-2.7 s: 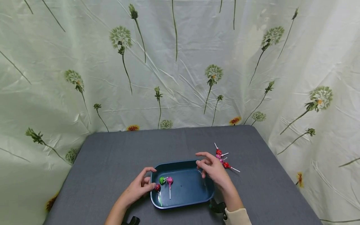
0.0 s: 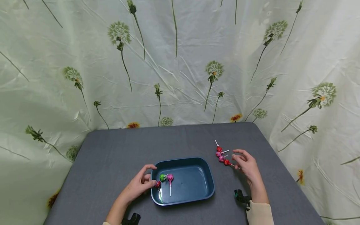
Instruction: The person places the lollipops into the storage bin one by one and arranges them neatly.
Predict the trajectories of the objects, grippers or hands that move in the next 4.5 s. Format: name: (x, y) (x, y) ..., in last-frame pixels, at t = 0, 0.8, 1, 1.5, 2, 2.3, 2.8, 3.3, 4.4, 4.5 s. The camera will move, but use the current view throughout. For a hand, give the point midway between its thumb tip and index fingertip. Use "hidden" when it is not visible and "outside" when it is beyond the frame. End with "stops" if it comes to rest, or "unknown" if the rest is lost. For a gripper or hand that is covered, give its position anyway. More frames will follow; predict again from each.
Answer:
red lollipop: (227, 162) (227, 162) (227, 162) (226, 163) (225, 162) (225, 162) (227, 161) (222, 159) (201, 159) (198, 161)
right hand: (233, 154) (227, 158) (226, 159) (224, 162) (224, 163) (224, 164) (225, 163) (221, 160) (199, 161) (196, 162)

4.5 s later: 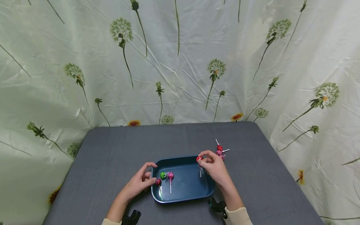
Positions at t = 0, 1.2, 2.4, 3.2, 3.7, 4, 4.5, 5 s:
red lollipop: (199, 159) (180, 171) (176, 175) stops
right hand: (197, 161) (177, 173) (176, 178) (181, 169) (195, 158) (206, 155) (217, 156) (222, 155)

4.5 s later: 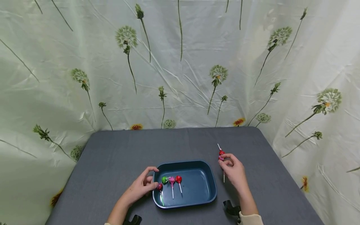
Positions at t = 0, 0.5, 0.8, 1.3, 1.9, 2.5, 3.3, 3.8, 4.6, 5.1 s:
pink lollipop: (224, 166) (224, 166) (224, 166) (224, 167) (224, 167) (224, 167) (224, 164) (222, 161) (210, 161) (201, 165)
right hand: (219, 160) (224, 160) (224, 162) (223, 165) (223, 167) (222, 167) (222, 165) (220, 161) (207, 161) (198, 166)

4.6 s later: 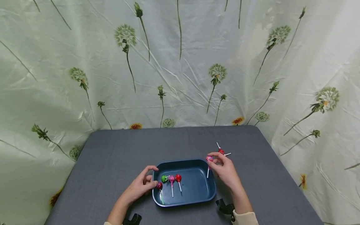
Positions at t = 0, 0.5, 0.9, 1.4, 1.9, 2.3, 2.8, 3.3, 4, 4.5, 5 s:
pink lollipop: (210, 159) (201, 163) (194, 168) (189, 170) (186, 173) (184, 174) (183, 176) (183, 178) stops
right hand: (206, 160) (198, 164) (190, 168) (185, 172) (182, 175) (180, 176) (180, 178) (179, 180) (179, 179) (180, 174) (189, 166)

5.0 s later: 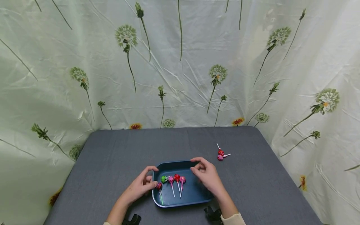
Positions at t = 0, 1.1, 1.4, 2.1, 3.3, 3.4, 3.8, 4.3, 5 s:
pink lollipop: (220, 157) (220, 157) (220, 157) (220, 157) (221, 157) (221, 158) (219, 161) (216, 162) (211, 158)
right hand: (189, 166) (214, 157) (217, 156) (219, 157) (220, 159) (221, 159) (219, 162) (215, 163) (208, 160)

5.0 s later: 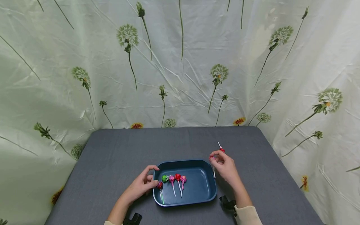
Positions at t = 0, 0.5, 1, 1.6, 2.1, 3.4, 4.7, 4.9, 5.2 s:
pink lollipop: (212, 157) (203, 161) (195, 168) (189, 176) (188, 178) stops
right hand: (209, 159) (200, 162) (191, 169) (186, 178) (185, 179) (189, 171) (223, 154) stops

